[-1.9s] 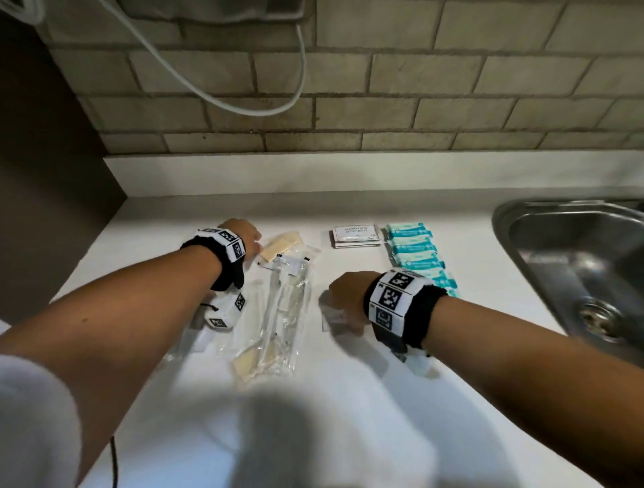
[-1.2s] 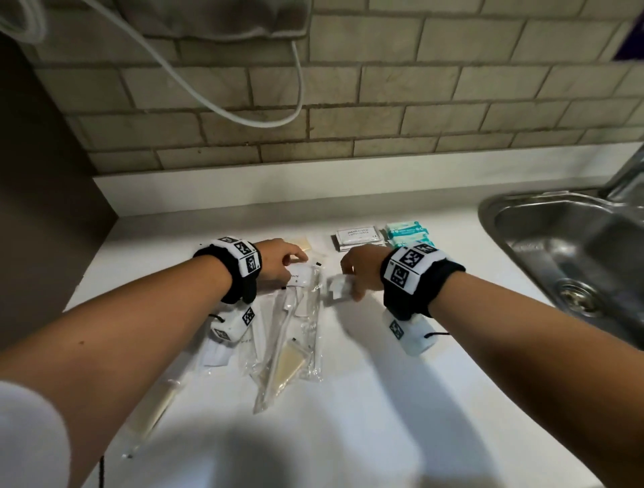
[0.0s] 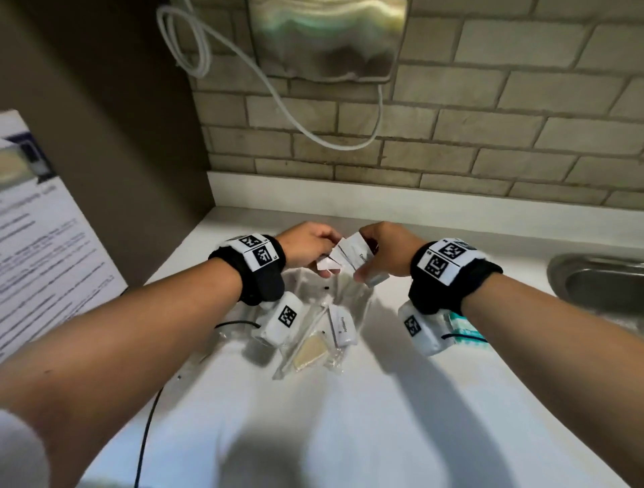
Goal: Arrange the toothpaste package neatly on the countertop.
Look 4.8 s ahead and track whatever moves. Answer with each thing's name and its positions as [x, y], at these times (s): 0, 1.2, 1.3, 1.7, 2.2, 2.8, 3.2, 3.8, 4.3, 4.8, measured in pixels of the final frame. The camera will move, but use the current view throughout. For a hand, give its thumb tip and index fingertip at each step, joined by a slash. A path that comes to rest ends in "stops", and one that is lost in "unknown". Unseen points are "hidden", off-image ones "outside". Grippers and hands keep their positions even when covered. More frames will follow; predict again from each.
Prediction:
bunch of white sachets: [348, 256] [258, 240] [245, 242] [215, 251] [229, 254] [378, 290] [434, 326] [432, 360] [439, 370] [437, 364]
left hand: [335, 248]/[347, 248] [240, 230]/[254, 221] [227, 233]/[240, 222] [196, 243]/[208, 230] [213, 247]/[229, 231] [361, 269]/[372, 271] [424, 339]/[434, 314] [416, 377]/[412, 356] [420, 365]/[414, 366] [415, 354]/[419, 350]
right hand: [357, 280]/[361, 258] [325, 293]/[322, 288] [299, 293]/[296, 286] [264, 306]/[257, 306] [263, 310]/[260, 301] [381, 300]/[392, 274] [434, 347]/[442, 326] [440, 372]/[431, 356] [452, 369]/[437, 360] [446, 364]/[436, 350]

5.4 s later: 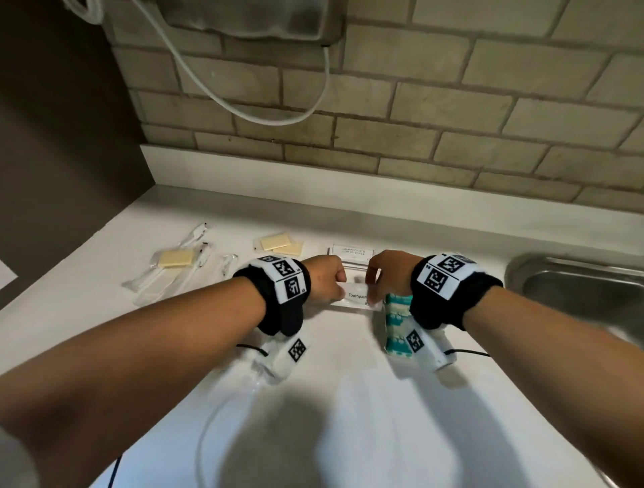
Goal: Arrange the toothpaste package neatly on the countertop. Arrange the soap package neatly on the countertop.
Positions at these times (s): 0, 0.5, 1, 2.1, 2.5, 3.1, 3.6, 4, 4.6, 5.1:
wrapped cream soap bars: [278, 244] [278, 244] [278, 244] [281, 242] [251, 212] [150, 247] [85, 349] [100, 351] [140, 262] [185, 262]
wrapped cream soap bar: [219, 361] [219, 361] [219, 361] [219, 361] [219, 361] [202, 370] [180, 363] [176, 370] [178, 374] [193, 327]
left hand: [343, 289]/[343, 282] [340, 283]/[342, 280] [340, 280]/[338, 279] [272, 253]/[262, 243] [245, 230]/[241, 219] [140, 265]/[138, 244] [67, 381]/[76, 348] [81, 387]/[71, 350] [119, 287]/[127, 256] [166, 271]/[172, 255]
right hand: [370, 301]/[369, 287] [367, 295]/[368, 286] [365, 285]/[367, 279] [295, 264]/[301, 250] [297, 246]/[293, 230] [215, 377]/[217, 337] [189, 363]/[187, 328] [178, 363]/[168, 348] [174, 360]/[174, 350] [199, 320]/[199, 306]

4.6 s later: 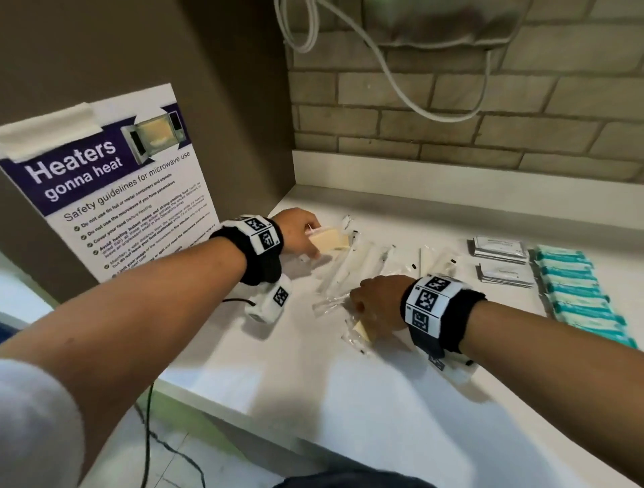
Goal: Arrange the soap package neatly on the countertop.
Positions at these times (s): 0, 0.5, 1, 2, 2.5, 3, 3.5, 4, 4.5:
wrapped cream soap bars: [325, 239] [342, 244] [337, 224] [505, 296] [543, 342] [536, 351] [533, 353] [533, 351] [531, 332]
wrapped cream soap bar: [361, 333] [366, 296] [371, 284] hidden hidden hidden hidden hidden hidden
left hand: [318, 257]/[316, 234] [333, 251]/[333, 239] [331, 231]/[327, 219] [495, 290]/[509, 294] [529, 343]/[536, 326] [522, 362]/[510, 341] [527, 372]/[517, 340] [535, 367]/[517, 341] [522, 333]/[518, 321]
right hand: [366, 319]/[361, 312] [380, 289]/[373, 279] [378, 277]/[370, 267] [524, 314]/[520, 284] [547, 361]/[563, 327] [548, 373]/[557, 344] [534, 377]/[528, 339] [535, 372]/[531, 342] [557, 347]/[540, 324]

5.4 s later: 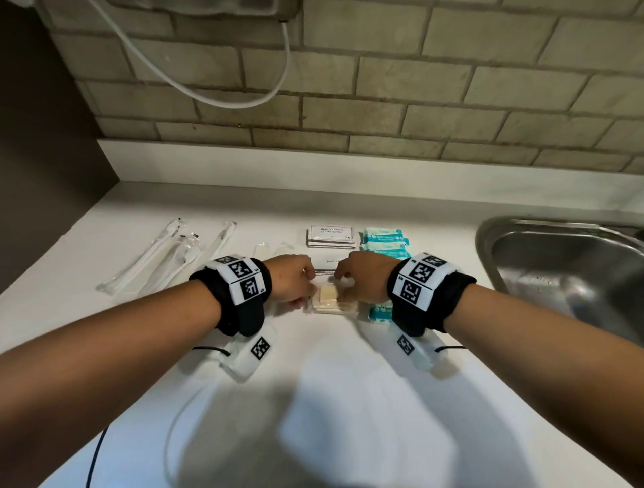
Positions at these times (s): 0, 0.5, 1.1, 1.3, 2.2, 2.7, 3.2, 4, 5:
left hand: [313, 288]/[314, 280] [297, 297]/[306, 289] [320, 314]/[315, 282] [323, 316]/[321, 279] [308, 315]/[310, 293] [306, 312]/[304, 298] [319, 317]/[318, 291] [329, 311]/[324, 283] [319, 303]/[320, 288]
right hand: [339, 299]/[338, 283] [336, 316]/[329, 279] [335, 323]/[323, 283] [333, 321]/[329, 281] [336, 315]/[324, 283] [325, 326]/[328, 289] [344, 319]/[335, 285] [331, 313]/[327, 288] [343, 311]/[342, 293]

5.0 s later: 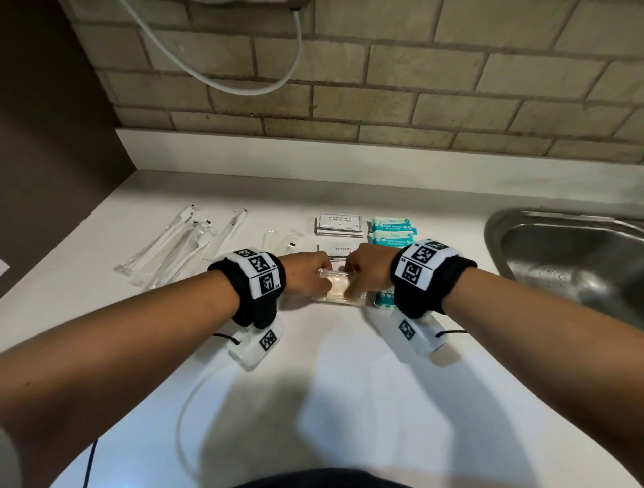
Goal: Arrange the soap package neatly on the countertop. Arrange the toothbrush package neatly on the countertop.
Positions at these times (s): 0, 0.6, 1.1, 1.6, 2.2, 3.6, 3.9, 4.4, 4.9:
wrapped white toothbrush: [156, 240] [156, 240] [156, 240] [156, 240] hidden [110, 202] [83, 235] [26, 240] [26, 240]
wrapped white toothbrush: [181, 256] [181, 256] [181, 256] [181, 256] [181, 256] [181, 256] [181, 256] [184, 249] [88, 209]
wrapped white toothbrush: hidden hidden hidden hidden [259, 295] [193, 226] [162, 241] [185, 218] [134, 253]
comb in clear wrapper: hidden hidden hidden hidden [216, 301] [206, 292] [205, 290] [205, 286] [201, 285]
left hand: [326, 288]/[327, 274] [336, 306]/[339, 282] [314, 299]/[322, 287] [321, 303]/[329, 272] [262, 258]/[276, 244] [135, 223]/[127, 216] [102, 258]/[106, 252] [175, 263]/[152, 265] [94, 214]/[88, 212]
right hand: [349, 296]/[349, 279] [346, 311]/[347, 286] [350, 306]/[348, 288] [350, 306]/[343, 283] [260, 286]/[275, 274] [211, 241]/[215, 214] [185, 250]/[178, 229] [203, 229]/[208, 219] [110, 249]/[131, 227]

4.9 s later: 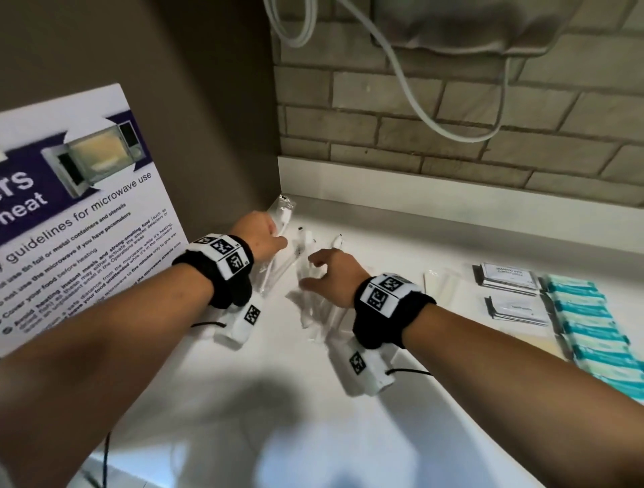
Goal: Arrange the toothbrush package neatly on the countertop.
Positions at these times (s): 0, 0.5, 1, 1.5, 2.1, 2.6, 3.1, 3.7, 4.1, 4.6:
wrapped white toothbrush: [274, 233] hidden hidden hidden hidden [270, 272] stops
wrapped white toothbrush: [330, 287] [333, 298] [356, 280] [327, 245] [298, 250] [327, 247] [313, 265] stops
comb in clear wrapper: [379, 328] [374, 326] [369, 325] [354, 309] [369, 325] [382, 339] [393, 332] [395, 334] [402, 300] [412, 321]
comb in clear wrapper: [441, 287] [441, 287] [441, 287] [441, 287] [441, 287] [441, 287] [441, 300] [441, 309] [437, 309] [440, 303]
left hand: [283, 240]/[278, 237] [322, 259]/[310, 237] [312, 261]/[304, 247] [312, 242]/[314, 227] [302, 242]/[294, 235] [327, 261]/[311, 245] [408, 334]/[413, 300] [389, 319]/[403, 291] [419, 339]/[400, 314] [429, 311]/[415, 302]
right hand: [303, 279]/[313, 256] [336, 313]/[352, 315] [371, 291]/[375, 296] [339, 260]/[340, 253] [323, 290]/[317, 280] [382, 327]/[357, 303] [441, 347]/[429, 326] [451, 339]/[453, 332] [430, 333]/[447, 328] [459, 322]/[463, 308]

